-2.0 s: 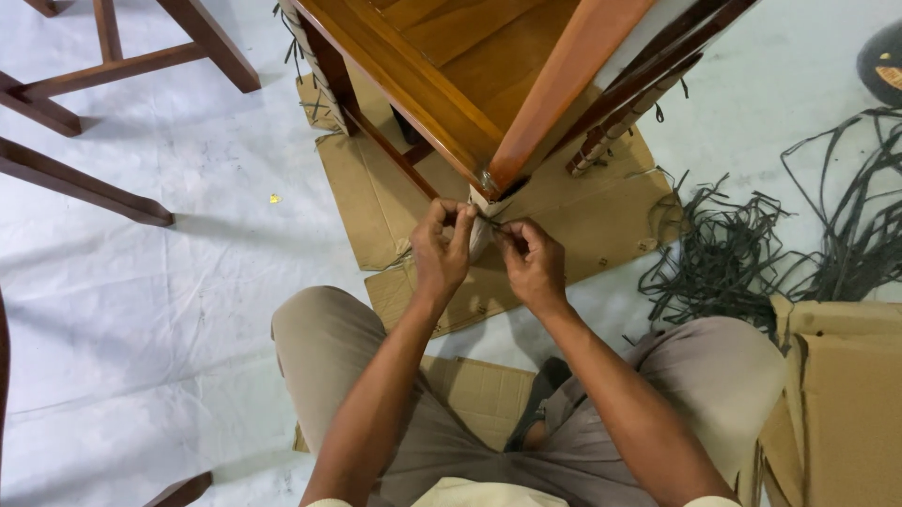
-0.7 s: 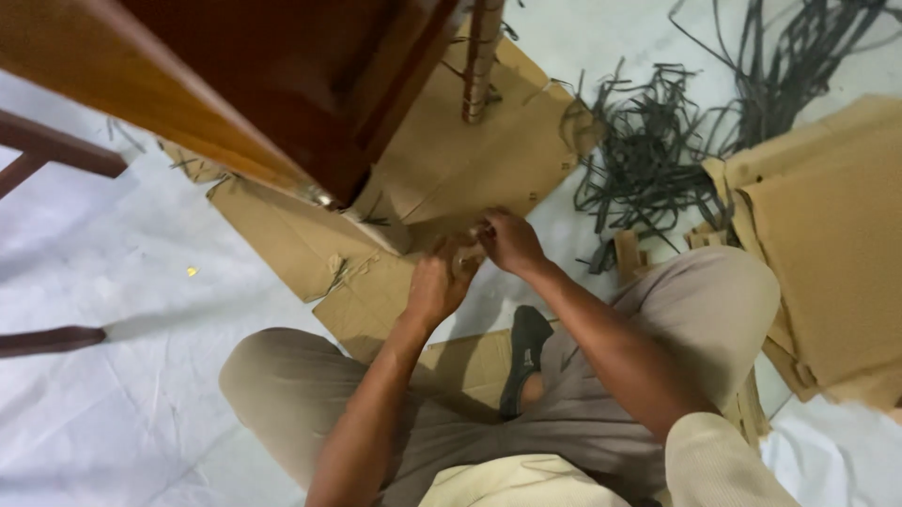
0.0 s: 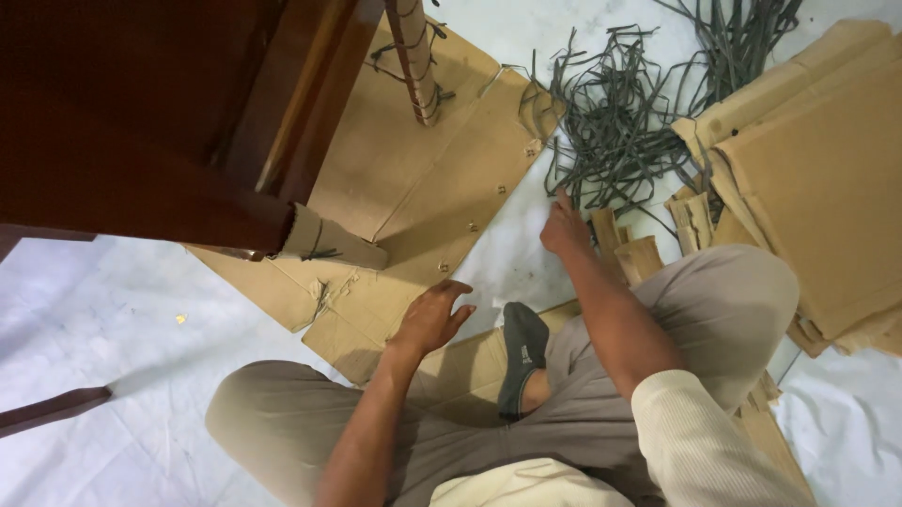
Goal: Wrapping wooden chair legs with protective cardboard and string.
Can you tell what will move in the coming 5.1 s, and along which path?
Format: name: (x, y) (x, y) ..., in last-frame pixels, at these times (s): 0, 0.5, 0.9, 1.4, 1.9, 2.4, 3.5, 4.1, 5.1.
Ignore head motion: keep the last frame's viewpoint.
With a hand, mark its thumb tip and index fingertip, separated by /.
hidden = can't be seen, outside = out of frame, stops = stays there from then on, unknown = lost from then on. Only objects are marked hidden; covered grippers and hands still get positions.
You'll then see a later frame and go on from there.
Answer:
short black string: (554, 183) (547, 192) (431, 244) (407, 241) (398, 195) (388, 220) (372, 255) (374, 276) (369, 250)
left hand: (471, 308)/(469, 291) (464, 304)/(460, 287) (431, 256)/(429, 251) (405, 244)/(415, 252) (328, 231)/(315, 218) (319, 211)/(318, 199) (356, 254)/(361, 252) (373, 260)/(377, 262) (362, 272)/(360, 259)
right hand: (551, 224)/(556, 202) (541, 227)/(550, 205) (452, 269)/(440, 262) (431, 254)/(436, 260) (423, 193)/(426, 197) (378, 185)/(378, 180) (383, 258)/(382, 262) (373, 293)/(369, 290) (383, 247)/(391, 249)

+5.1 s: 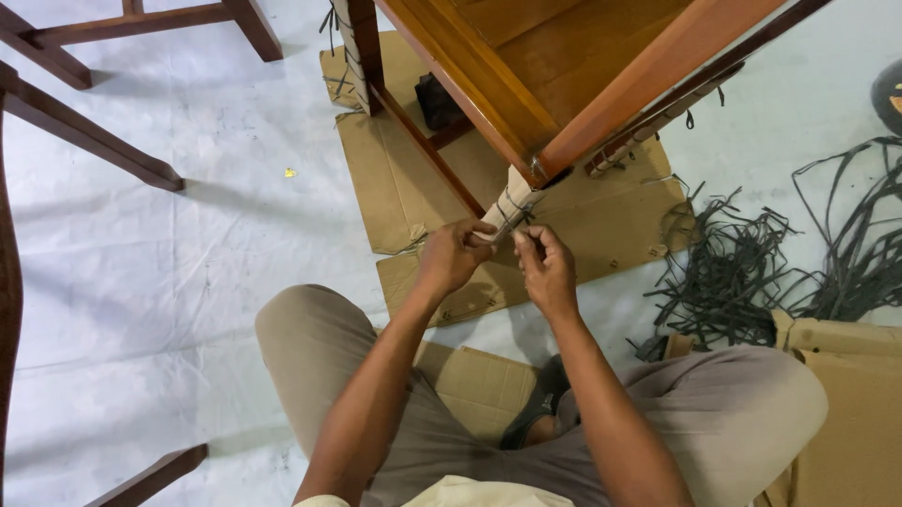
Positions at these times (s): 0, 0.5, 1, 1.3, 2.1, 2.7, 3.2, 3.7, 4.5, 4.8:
left hand: (492, 247)/(494, 234) (492, 264)/(492, 258) (489, 221)/(497, 232) (493, 226)/(502, 229) (493, 244)/(492, 237) (484, 223)/(480, 220) (477, 217)/(476, 215) (490, 246)/(490, 240) (498, 220)/(494, 220) (495, 219)/(491, 226)
right hand: (517, 237)/(517, 242) (517, 241)/(513, 229) (518, 239)/(519, 233) (514, 237)/(517, 237) (517, 246)/(511, 236) (529, 233)/(536, 231) (529, 236)/(535, 237) (510, 244)/(504, 227) (506, 244)/(503, 235) (506, 236)/(510, 232)

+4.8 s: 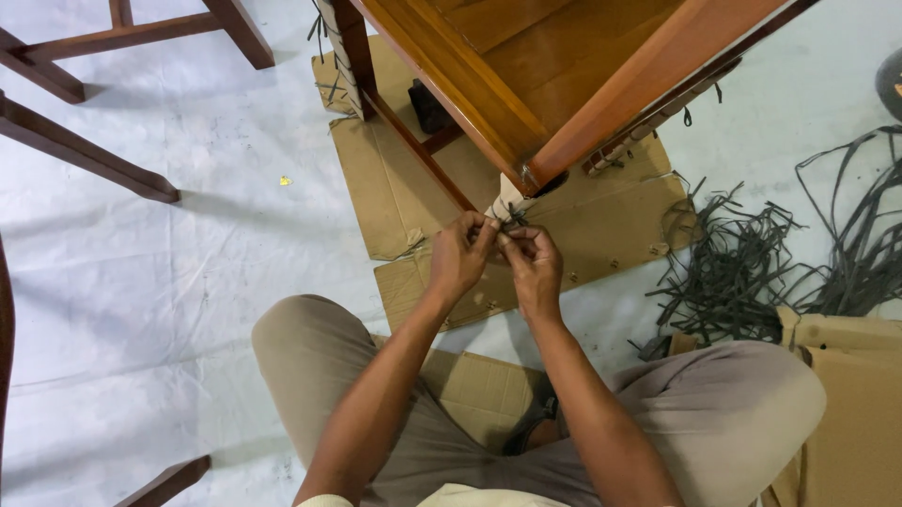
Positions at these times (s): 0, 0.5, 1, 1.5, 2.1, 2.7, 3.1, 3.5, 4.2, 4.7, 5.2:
short black string: hidden hidden hidden hidden hidden hidden hidden hidden (641, 271) (565, 274) (540, 296)
left hand: (493, 222)/(489, 228) (492, 225)/(490, 234) (489, 234)/(488, 226) (490, 218)/(486, 221) (491, 216)/(489, 219) (491, 222)/(489, 216) (536, 263)/(536, 252) (554, 341)/(558, 328) (533, 343)/(532, 330) (520, 293)/(514, 282) (505, 270)/(508, 273)
right hand: (505, 238)/(509, 233) (502, 241)/(501, 232) (505, 243)/(498, 236) (510, 248)/(509, 244) (501, 253)/(502, 254) (500, 260)/(505, 257) (547, 277)/(549, 273) (584, 290)/(599, 286) (613, 292)/(636, 276) (537, 286)/(546, 272) (509, 311)/(504, 316)

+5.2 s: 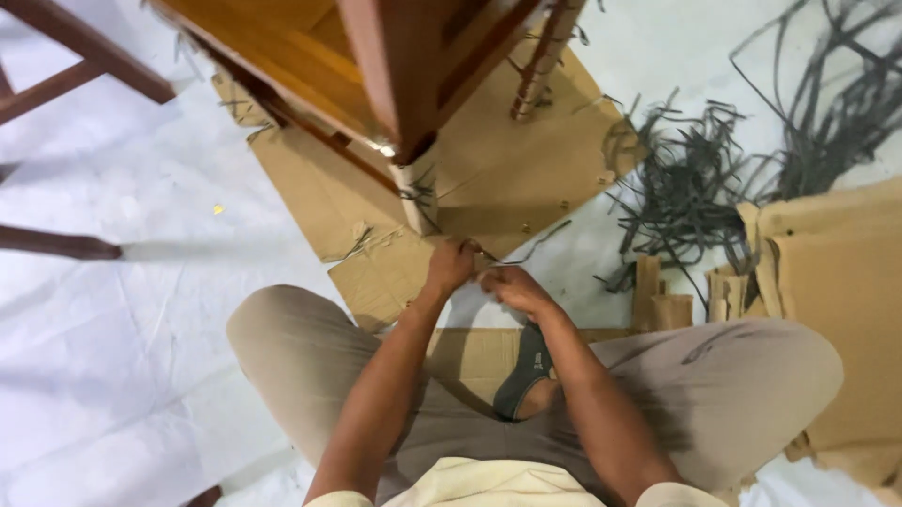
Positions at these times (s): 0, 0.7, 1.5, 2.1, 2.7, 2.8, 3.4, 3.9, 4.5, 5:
short black string: (510, 261) (503, 208) (428, 187) (437, 205) (437, 233) (438, 234) (445, 227) (434, 228) (430, 221) (441, 219)
left hand: (470, 244)/(476, 246) (424, 238)/(423, 236) (400, 196)/(404, 191) (422, 218)/(424, 222) (432, 223)/(437, 224) (436, 223)/(441, 224) (439, 227)/(442, 224) (426, 239)/(431, 235) (424, 222)/(428, 220) (434, 218)/(441, 224)
right hand: (482, 282)/(481, 288) (505, 210)/(500, 210) (461, 192)/(461, 181) (459, 208)/(463, 213) (436, 247)/(434, 244) (435, 247)/(437, 248) (450, 233)/(447, 228) (441, 234)/(438, 228) (438, 226)/(435, 219) (442, 220)/(447, 217)

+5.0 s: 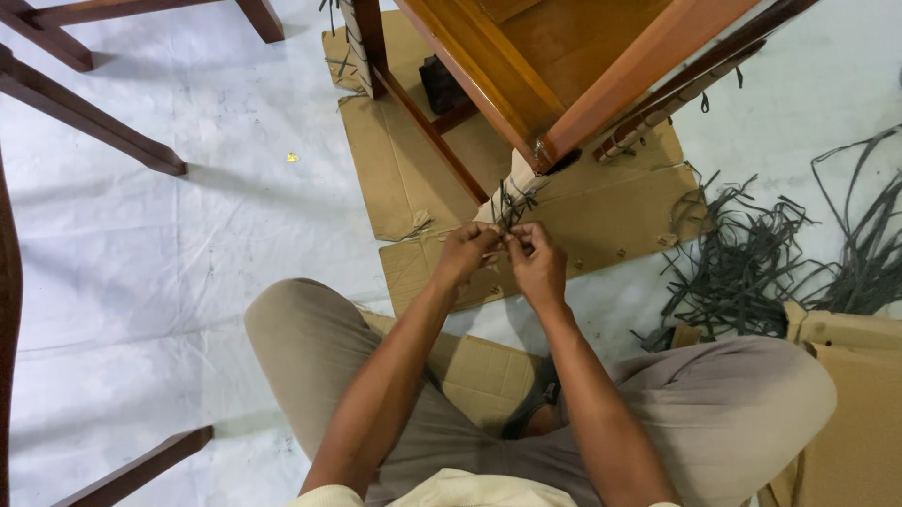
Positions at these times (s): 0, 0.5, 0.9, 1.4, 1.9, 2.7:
left hand: (495, 227)/(499, 234) (486, 245)/(493, 233) (484, 241)/(481, 237) (470, 215)/(464, 215) (464, 207)/(458, 209) (473, 240)/(482, 236)
right hand: (510, 235)/(514, 232) (507, 248)/(501, 241) (512, 242)/(515, 235) (533, 229)/(542, 228) (529, 235)/(532, 231) (502, 240)/(495, 220)

